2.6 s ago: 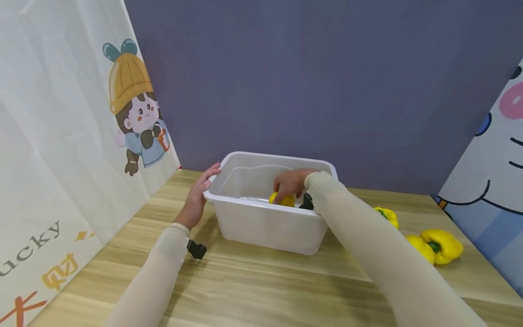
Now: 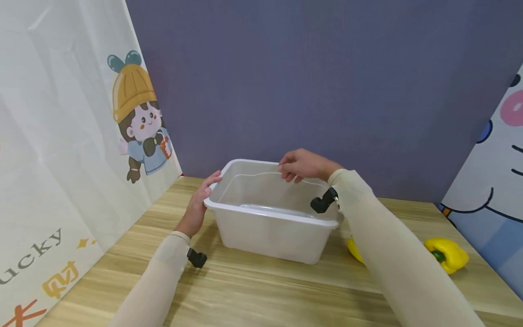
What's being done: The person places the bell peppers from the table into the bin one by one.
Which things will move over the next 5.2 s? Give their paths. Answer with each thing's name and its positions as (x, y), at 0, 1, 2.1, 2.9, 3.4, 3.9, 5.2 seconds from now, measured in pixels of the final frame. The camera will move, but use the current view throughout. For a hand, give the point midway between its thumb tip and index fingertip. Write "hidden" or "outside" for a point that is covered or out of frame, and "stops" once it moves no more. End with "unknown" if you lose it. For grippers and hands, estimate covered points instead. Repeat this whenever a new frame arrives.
right hand: (282, 170) (298, 180) (324, 182) (352, 194) (360, 203) (366, 208) (372, 221)

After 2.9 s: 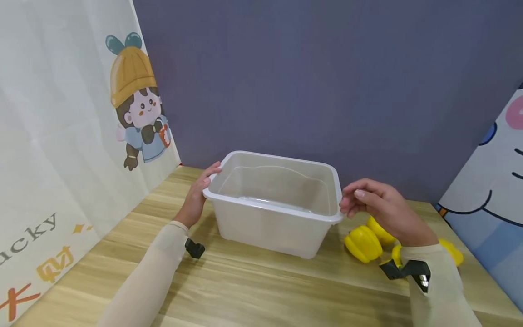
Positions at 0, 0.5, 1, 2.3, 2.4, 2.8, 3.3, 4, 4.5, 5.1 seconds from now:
yellow bell pepper: (363, 244) (363, 244) (363, 244) (363, 244) (363, 244) (361, 252) (358, 255) (349, 256) (347, 256) (344, 255)
right hand: (355, 195) (362, 204) (367, 209) (372, 222) (370, 224) (365, 231) (359, 234) (350, 237) stops

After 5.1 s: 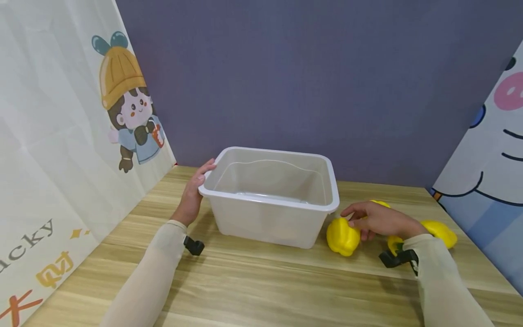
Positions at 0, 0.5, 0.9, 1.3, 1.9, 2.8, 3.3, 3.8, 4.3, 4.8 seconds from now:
yellow bell pepper: (343, 236) (342, 231) (339, 230) stops
right hand: (349, 221) (349, 218) (345, 223) (342, 223) (341, 222) (338, 225) stops

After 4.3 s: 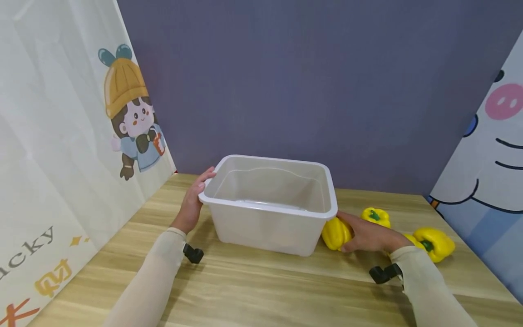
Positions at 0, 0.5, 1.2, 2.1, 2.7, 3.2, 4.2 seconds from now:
yellow bell pepper: (336, 233) (337, 233) (338, 232) (340, 230) (339, 229) (339, 221) (343, 213)
right hand: (337, 231) (338, 232) (339, 230) (342, 229) (345, 228) (342, 219) (348, 208)

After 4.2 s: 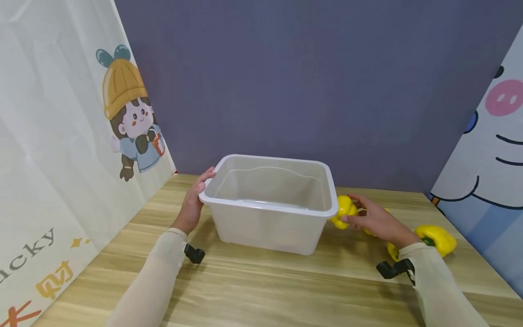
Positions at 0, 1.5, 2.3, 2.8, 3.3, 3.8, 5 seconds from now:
yellow bell pepper: (344, 212) (353, 200) (361, 191) (364, 190) (365, 189) (364, 188) (362, 180)
right hand: (348, 206) (366, 194) (374, 187) (374, 187) (373, 186) (372, 186) (372, 176)

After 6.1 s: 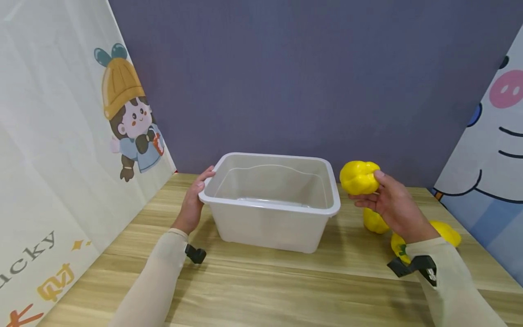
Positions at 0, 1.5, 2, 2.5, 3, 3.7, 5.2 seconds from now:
yellow bell pepper: (360, 178) (359, 161) (361, 161) (355, 178) (357, 171) (353, 168) (319, 154)
left hand: (210, 179) (224, 172) (224, 172) (214, 178) stops
right hand: (370, 172) (370, 155) (371, 155) (367, 171) (368, 166) (362, 161) (327, 145)

